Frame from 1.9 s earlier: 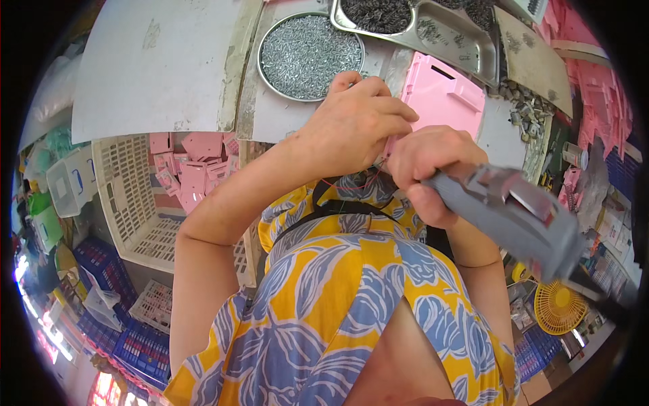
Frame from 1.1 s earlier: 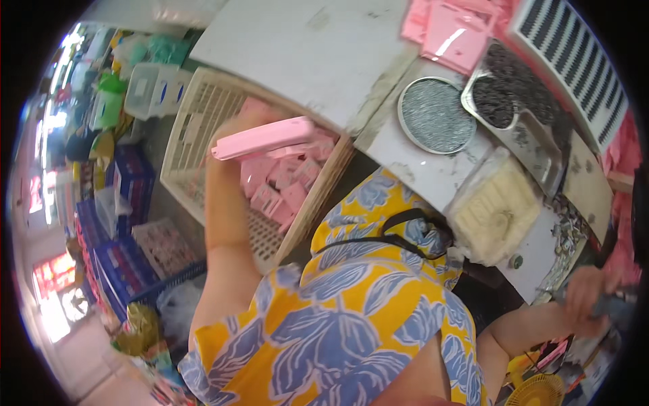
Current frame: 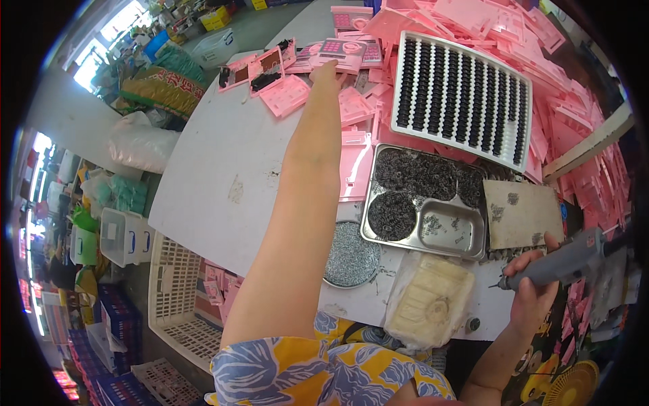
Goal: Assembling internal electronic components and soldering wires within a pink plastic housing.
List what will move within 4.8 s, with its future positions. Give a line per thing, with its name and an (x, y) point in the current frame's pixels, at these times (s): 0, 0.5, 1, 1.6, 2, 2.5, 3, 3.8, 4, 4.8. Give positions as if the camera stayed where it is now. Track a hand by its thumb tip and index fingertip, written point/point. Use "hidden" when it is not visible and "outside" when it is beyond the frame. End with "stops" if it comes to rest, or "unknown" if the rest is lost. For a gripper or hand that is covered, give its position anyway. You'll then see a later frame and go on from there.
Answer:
gray electric screwdriver: (558, 264) (568, 265) hidden hidden hidden hidden hidden (561, 239) stops
open pink housing with circuit board: (340, 55) (337, 40) (413, 324) (434, 304) (431, 298) stops
left hand: (335, 61)/(327, 59) (330, 53)/(321, 50) (377, 296)/(383, 279) (392, 333)/(403, 327) (393, 330)/(400, 325) (415, 361)/(429, 351) (384, 324)/(382, 321) (388, 334)/(394, 327) stops
right hand: (525, 279)/(546, 232) (530, 274)/(560, 237) (454, 269)/(411, 266) (459, 302)/(466, 293) (447, 302)/(456, 295) (426, 372)/(428, 363) (414, 348)/(419, 327) (463, 312)/(469, 305) (540, 177)/(540, 173) (552, 169)/(552, 159)

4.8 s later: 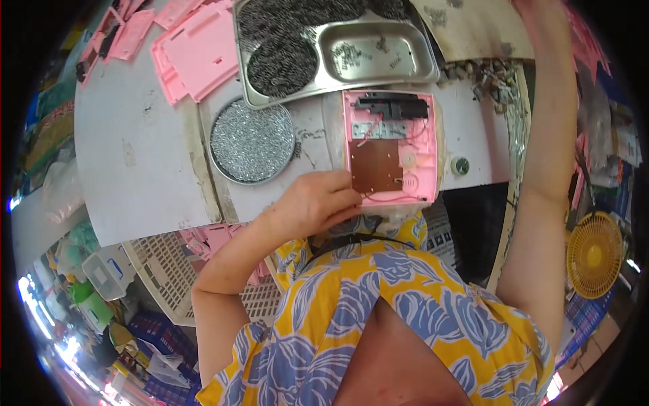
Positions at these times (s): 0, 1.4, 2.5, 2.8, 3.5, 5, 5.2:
bunch of white plastic parts: hidden hidden hidden hidden (536, 319) (607, 273) (514, 136)
small metal spring: hidden hidden hidden hidden hidden (284, 132) (294, 158)
left hand: (356, 214)/(354, 204) (391, 61)/(381, 55) (351, 129)/(359, 121) (334, 138)/(341, 131) (302, 123)/(311, 113) (280, 131)/(292, 120) (288, 156)/(295, 145)

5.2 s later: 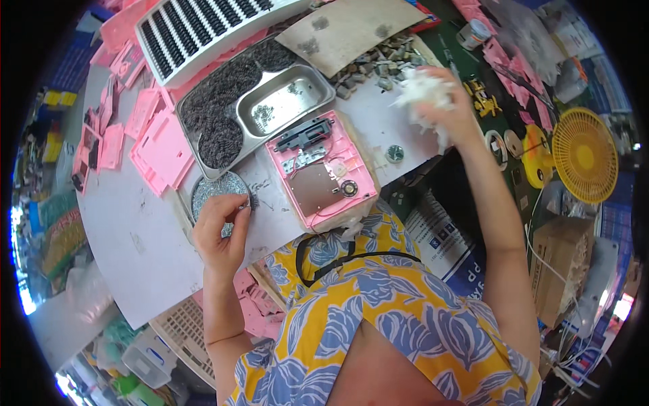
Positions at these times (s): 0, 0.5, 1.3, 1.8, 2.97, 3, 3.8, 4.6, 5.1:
bunch of white plastic parts: (426, 98) (372, 100) stops
white plastic latch piece: hidden hidden (387, 99) (365, 189) (347, 163) stops
small metal spring: (243, 207) (267, 202) (346, 177) (352, 192) (335, 171) (335, 171) hidden hidden (332, 172)
small silver motor: hidden hidden hidden hidden hidden hidden hidden (397, 147) (430, 120)
left hand: (240, 208)/(239, 198) (263, 205)/(264, 194) (340, 183)/(346, 175) (351, 196)/(358, 195) (340, 198)/(337, 188) (340, 198)/(337, 187) (337, 199)/(339, 180) (392, 158)/(385, 151) (395, 30)/(384, 28)
right hand: (426, 102)/(425, 73) (408, 111)/(399, 86) (393, 108)/(387, 92) (381, 194)/(374, 181) (364, 164)/(354, 154) (364, 165)/(353, 154) (428, 109)/(425, 100) (397, 160)/(402, 140) (449, 132)/(432, 114)

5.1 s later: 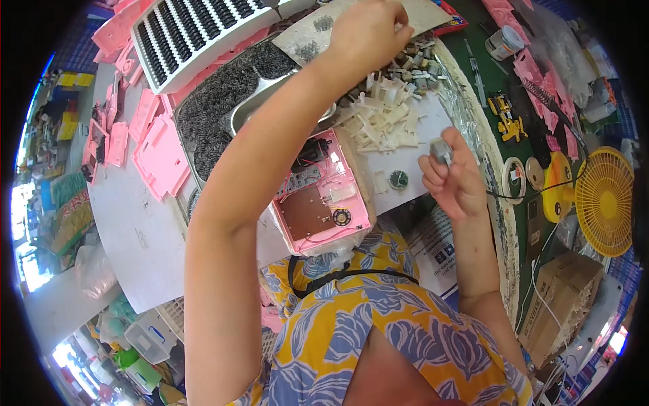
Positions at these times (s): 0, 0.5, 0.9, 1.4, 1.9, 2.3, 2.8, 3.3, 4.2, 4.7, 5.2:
small silver motor: (441, 152) (434, 168) (405, 177) (386, 204) (367, 213) (361, 223) (351, 239) (384, 187) (338, 167) stops
left hand: (414, 35)/(401, 31) (412, 4)/(407, 1) (353, 162)/(361, 145) (357, 231)/(354, 211) (360, 233)/(350, 208) (348, 231)/(343, 224) (343, 241)/(337, 232) (332, 177)/(326, 168) (299, 185)/(293, 183) (301, 188)/(298, 172) (316, 187)/(314, 174)
right hand: (461, 172)/(446, 143) (433, 182)/(432, 152) (409, 186)/(403, 165) (390, 218)/(385, 181) (371, 229)/(367, 192) (363, 239)/(360, 208) (362, 244)/(353, 232) (389, 195)/(384, 175) (350, 169)/(345, 154) (323, 183)/(321, 175) (335, 178)/(334, 170)

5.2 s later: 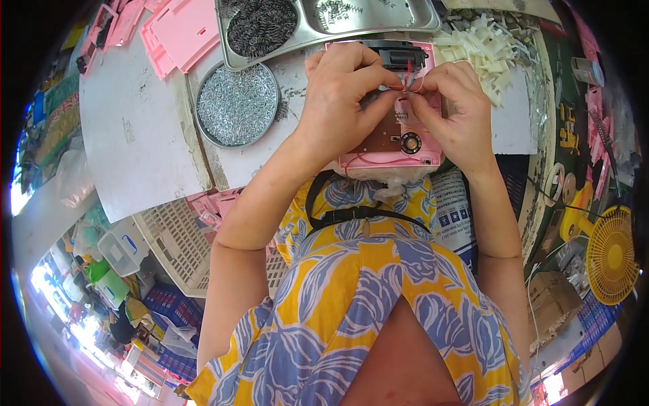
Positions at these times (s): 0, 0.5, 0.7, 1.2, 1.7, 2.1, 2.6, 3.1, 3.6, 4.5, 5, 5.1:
black-handled soldering iron: (605, 142) (605, 142) (605, 142) (605, 142) (605, 142) (605, 142) (614, 184) (498, 151) (493, 147) (514, 147) (512, 143) (511, 142)
left hand: (386, 99)/(393, 84) (388, 101)/(390, 87) (393, 95)/(397, 82) (339, 90)/(330, 73) (411, 103)/(410, 102) (392, 98)/(393, 91) (415, 106)/(411, 97) (414, 97)/(414, 87) stops
right hand: (415, 97)/(419, 89) (416, 100)/(418, 90) (415, 104)/(417, 93) (421, 104)/(422, 96) (426, 117)/(430, 105) (564, 134)/(568, 125) (618, 194)/(616, 192) (491, 161)/(502, 149) (485, 156)/(496, 144) (506, 162)/(522, 153) (501, 160)/(518, 148) (500, 160)/(518, 148)

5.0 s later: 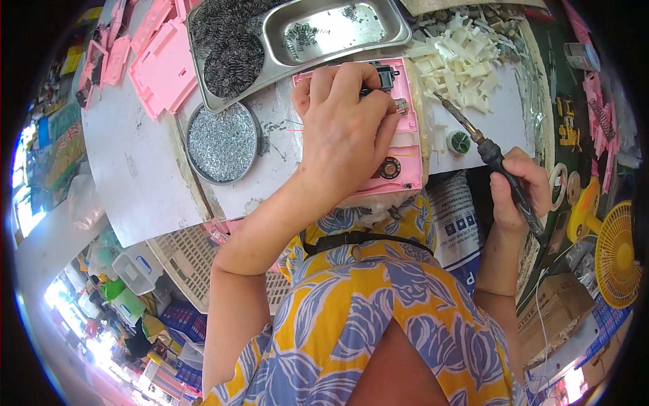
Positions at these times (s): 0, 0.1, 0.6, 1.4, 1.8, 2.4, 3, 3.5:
black-handled soldering iron: (494, 158) (493, 158) (472, 154) (468, 158) (492, 155) (501, 142) (396, 60) (444, 84)
left hand: (391, 118)/(387, 108) (392, 117)/(387, 108) (398, 111)/(392, 105) (395, 109)/(391, 103) (396, 109)/(389, 103) (323, 127)/(320, 117) (369, 113)/(366, 106) (355, 102)/(346, 100)
right hand: (489, 174)/(507, 160) (487, 174)/(506, 159) (468, 167)/(482, 155) (461, 167)/(477, 159) (486, 166)/(505, 155) (497, 152)/(515, 140) (381, 102)/(386, 42) (425, 106)/(440, 67)

